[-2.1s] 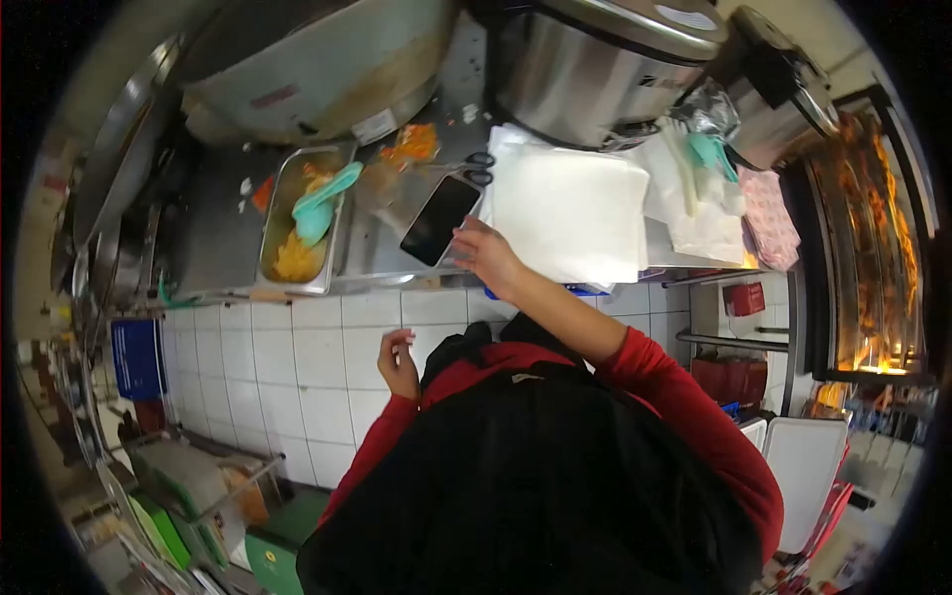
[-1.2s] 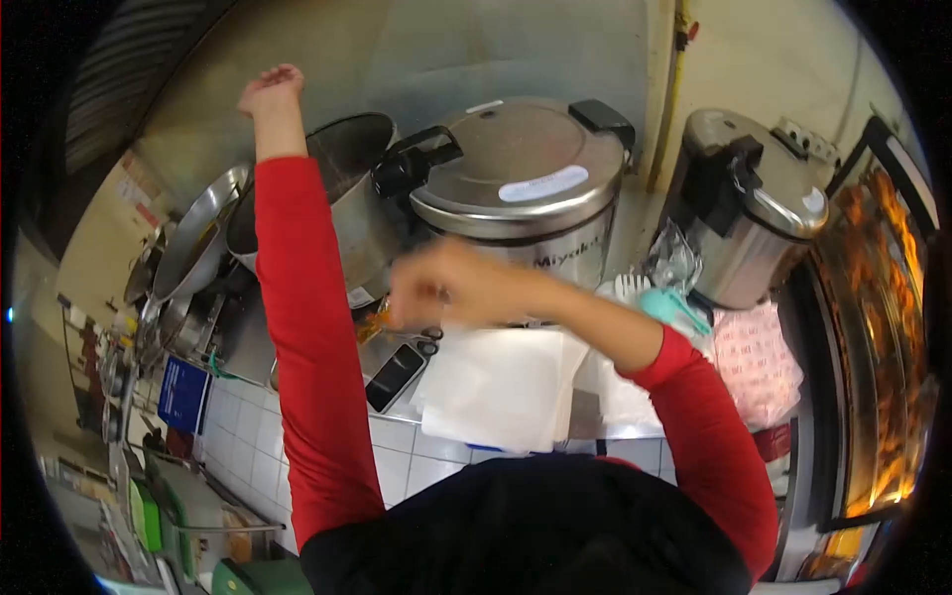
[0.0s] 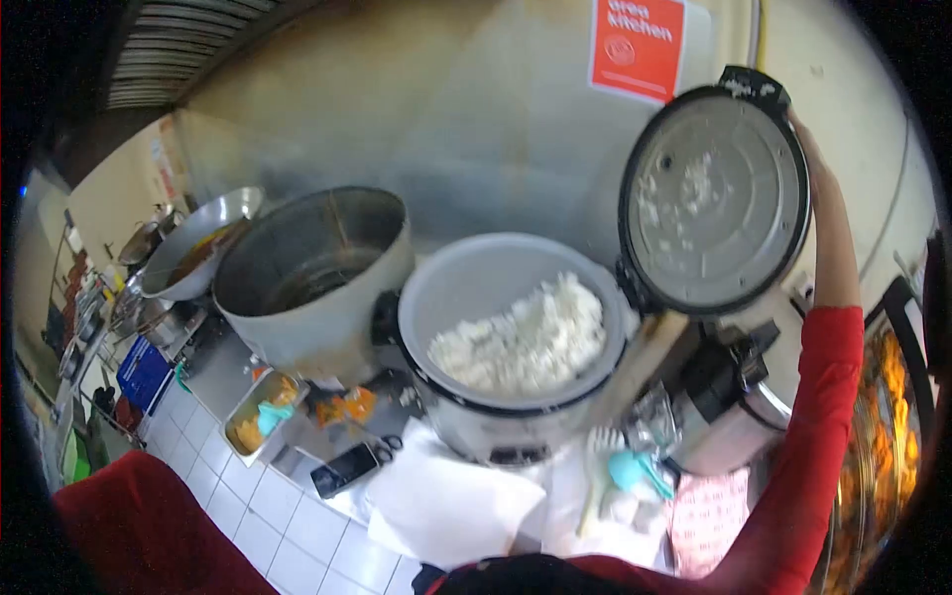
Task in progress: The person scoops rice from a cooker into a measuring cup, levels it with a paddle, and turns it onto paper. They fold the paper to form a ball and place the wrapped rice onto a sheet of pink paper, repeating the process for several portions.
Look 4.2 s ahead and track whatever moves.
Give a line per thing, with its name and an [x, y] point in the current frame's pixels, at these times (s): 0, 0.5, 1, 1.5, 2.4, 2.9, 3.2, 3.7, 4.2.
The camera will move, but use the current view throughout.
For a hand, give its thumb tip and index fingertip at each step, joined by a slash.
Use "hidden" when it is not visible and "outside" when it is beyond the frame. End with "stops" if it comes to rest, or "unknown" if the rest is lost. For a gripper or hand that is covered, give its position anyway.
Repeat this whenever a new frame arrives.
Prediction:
rice cooker lid: [714, 201] [724, 227] stops
teal measuring scoop: [637, 472] [637, 472] [635, 463] [596, 286] [562, 269] [531, 269] [582, 290] [542, 264] [497, 335]
left hand: [260, 159]/[254, 141] [199, 410]/[121, 379] [495, 521]/[491, 485] [409, 425]/[393, 409] [380, 323]/[369, 293] [382, 322]/[370, 295] [382, 325]/[372, 298] stops
right hand: [778, 107]/[755, 127] [682, 491]/[670, 477] [652, 470]/[660, 459] [598, 263]/[630, 275] [568, 258]/[576, 261] [545, 257]/[553, 259] [596, 279]/[602, 280] [548, 251]/[567, 259] [507, 333]/[517, 333]

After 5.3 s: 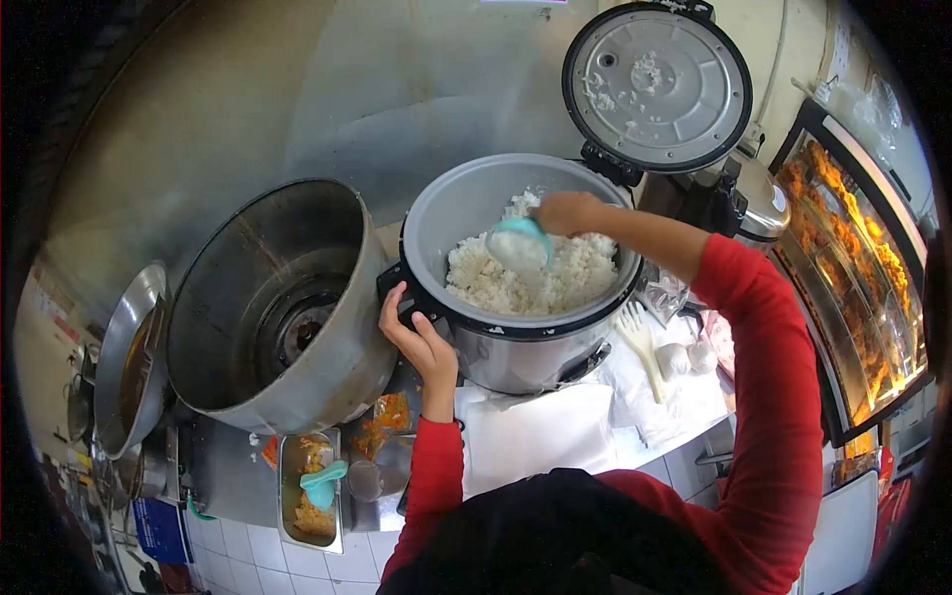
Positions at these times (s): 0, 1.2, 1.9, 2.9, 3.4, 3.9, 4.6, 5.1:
teal measuring scoop: [524, 239] [533, 183] [511, 202] [499, 209] [483, 206] [471, 197] [619, 357] [581, 417]
white pronged rice paddle: [641, 345] [641, 345] [638, 327] [525, 166] [508, 172] [544, 191] hidden hidden
molded rice portion: hidden [515, 141] [511, 165] [505, 152] [488, 165] [472, 168] [611, 322] [575, 404]
left hand: [417, 312]/[397, 292] [533, 195]/[551, 199] [527, 214]/[527, 215] [516, 225]/[517, 225] [496, 209]/[503, 208] [486, 210]/[483, 214] [526, 435]/[502, 471] [538, 510]/[535, 485]
right hand: [536, 227]/[553, 235] [532, 187]/[543, 207] [646, 349]/[648, 333] [546, 202]/[545, 190] [525, 219]/[529, 194] [565, 199]/[575, 201] [650, 411]/[629, 404] [608, 452]/[610, 424]

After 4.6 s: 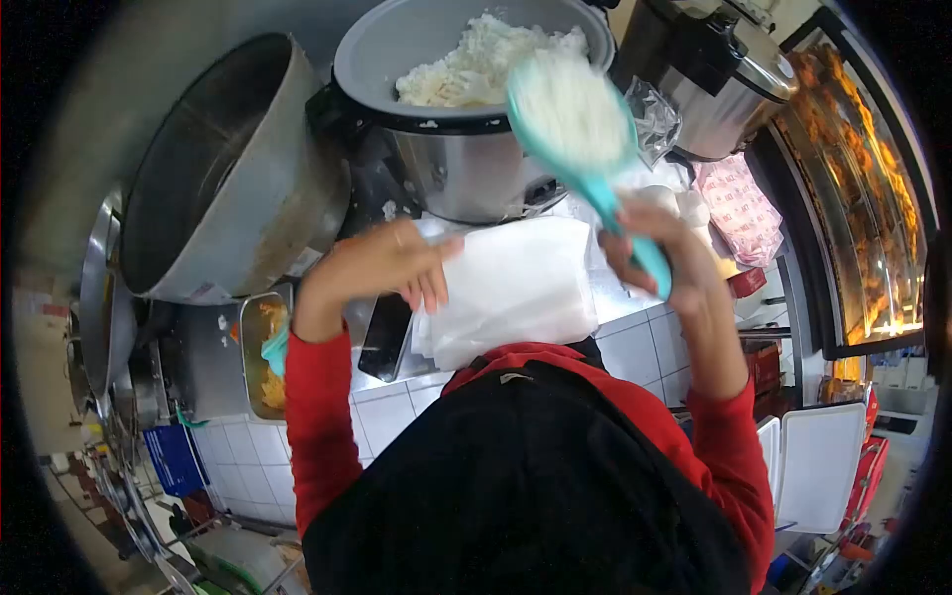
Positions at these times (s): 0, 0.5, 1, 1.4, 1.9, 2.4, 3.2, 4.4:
teal measuring scoop: [583, 152] [551, 246] [615, 211] [626, 200] stops
molded rice portion: [570, 109] [539, 225] [521, 288] [521, 288] [521, 288] [521, 288] hidden hidden
left hand: [463, 244]/[440, 297] [505, 361]/[501, 329] [486, 351]/[490, 338] [482, 334]/[481, 330] [474, 322]/[470, 316] [467, 295]/[458, 284] [530, 322]/[552, 306] [496, 302]/[491, 288]
right hand: [624, 214]/[597, 208] [581, 289]/[582, 251] [616, 247]/[632, 221] [583, 335]/[570, 308] [583, 302]/[579, 290] [584, 294]/[589, 303] [557, 302]/[554, 301] [551, 295]/[554, 286]

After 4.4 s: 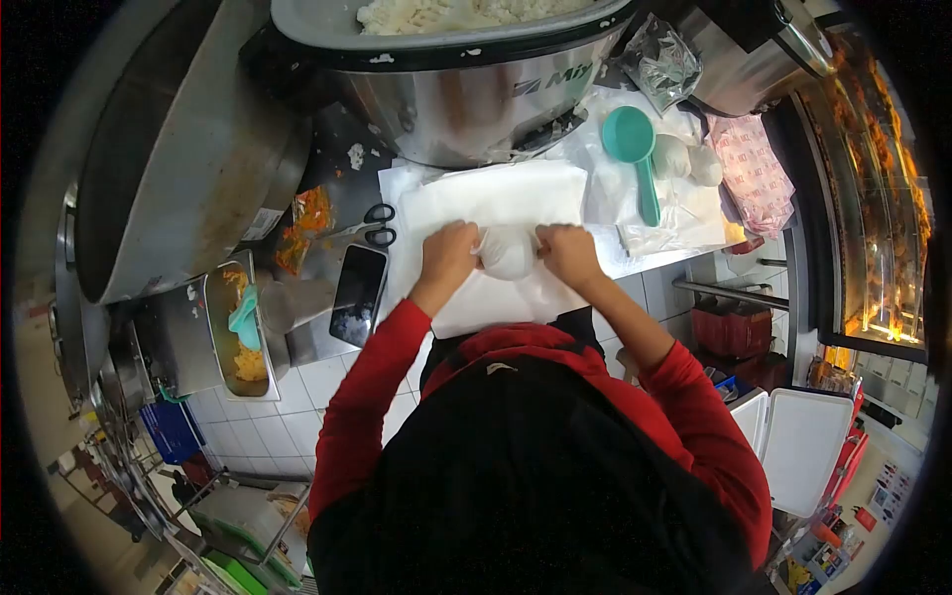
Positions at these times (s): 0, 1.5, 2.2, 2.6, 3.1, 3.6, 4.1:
teal measuring scoop: [632, 149] [632, 149] [630, 145] [743, 12] outside outside outside
white pronged rice paddle: hidden hidden hidden [456, 6] outside outside outside
white wrapping paper sheet: [509, 251] [670, 248] [734, 160] stops
left hand: [478, 258]/[472, 243] [641, 241]/[618, 200] [551, 232]/[548, 210] [395, 175]/[354, 155] [475, 35]/[493, 20] [490, 33]/[516, 25] outside
right hand: [541, 251]/[545, 241] [670, 254]/[654, 222] [633, 188]/[655, 180] [761, 67]/[770, 45] outside outside outside

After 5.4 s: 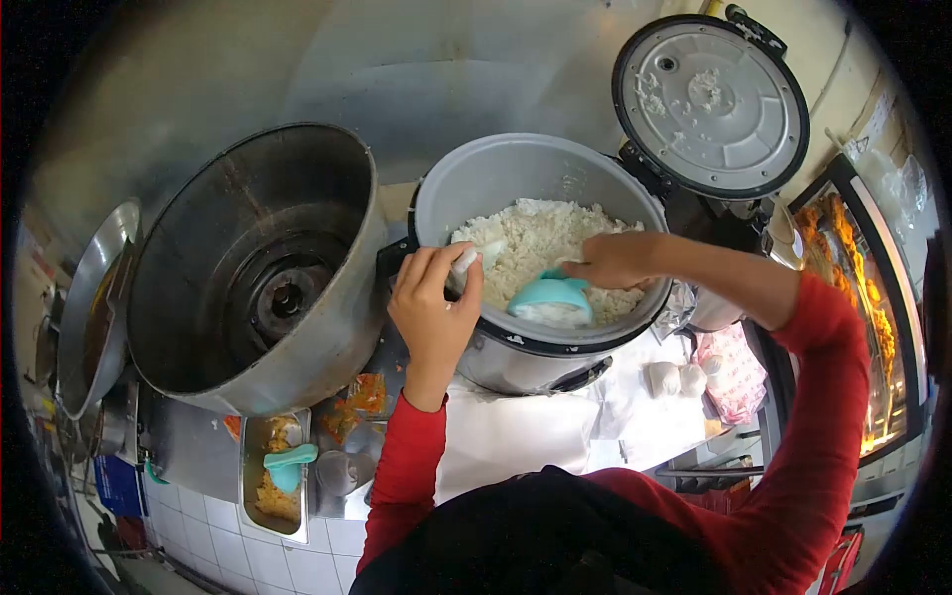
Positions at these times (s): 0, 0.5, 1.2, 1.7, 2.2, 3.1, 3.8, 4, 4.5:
teal measuring scoop: [552, 295] [589, 197] [525, 181] [510, 202] [555, 211] [545, 212] [598, 188] [626, 202] [694, 306]
white pronged rice paddle: [474, 254] [522, 275] [590, 213] [634, 173] [606, 185] [585, 177] [610, 310] stops
molded rice portion: hidden [557, 186] [517, 139] [505, 171] [546, 180] [544, 188] [580, 154] [605, 169] [678, 261]
left hand: [470, 260]/[465, 250] [497, 233]/[472, 198] [543, 192]/[541, 194] [522, 227]/[523, 222] [564, 239]/[563, 232] [550, 247]/[550, 243] [522, 240]/[517, 216] [490, 171]/[497, 149] [530, 206]/[539, 202]
right hand: [558, 272]/[606, 287] [604, 200]/[624, 231] [553, 306]/[550, 281] [671, 228]/[658, 208] [617, 220]/[606, 201] [593, 201]/[588, 193] [620, 250]/[607, 250] [646, 260]/[638, 257] [719, 370]/[698, 360]

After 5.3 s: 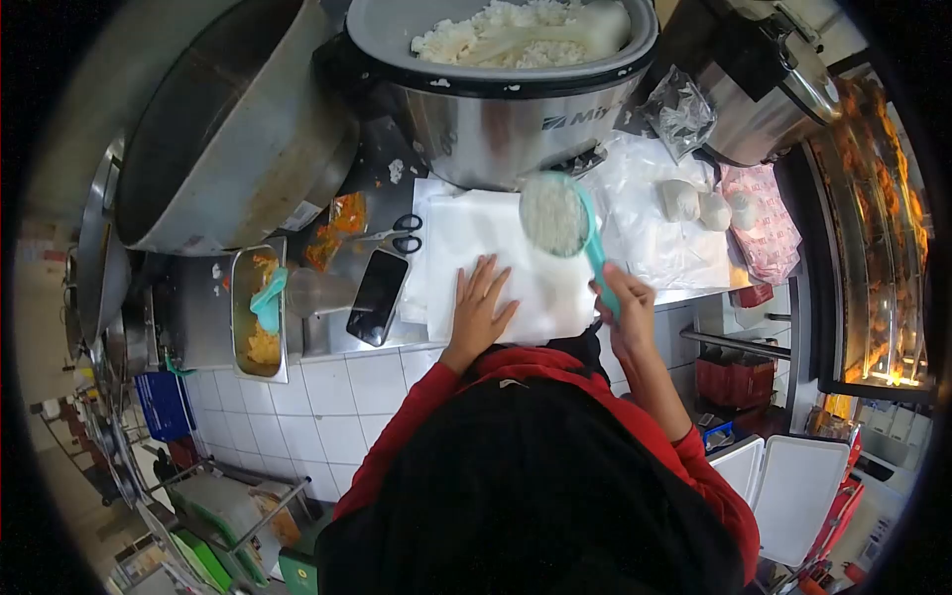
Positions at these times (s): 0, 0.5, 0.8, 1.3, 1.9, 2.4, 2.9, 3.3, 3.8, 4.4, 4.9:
teal measuring scoop: [573, 223] [564, 225] [628, 203] [616, 201] stops
white wrapping paper sheet: [510, 268] [504, 269] [509, 260] [511, 257] [510, 265] [511, 265] [511, 265] [509, 265] [511, 269] [509, 273] [512, 291]
molded rice portion: [553, 214] [504, 268] [504, 268] [504, 268] [504, 268] [504, 268] [504, 268] [504, 268] [504, 268] [504, 268] hidden
left hand: [509, 302]/[507, 273] [475, 335]/[482, 320] [472, 324]/[473, 318] [475, 302]/[469, 293] [471, 321]/[467, 307] [463, 303]/[467, 299] [461, 289]/[459, 289] [452, 309]/[456, 300] [451, 285]/[434, 272] [500, 325]/[533, 314] [502, 315]/[528, 300]
right hand: [607, 269]/[598, 265] [594, 265]/[602, 244] [638, 242]/[632, 238] [572, 301]/[569, 288] [566, 336]/[552, 312] [561, 314]/[556, 299] [569, 310]/[564, 293] [569, 309]/[561, 298] [579, 292]/[586, 292] [535, 248]/[535, 243] [551, 306]/[547, 292]

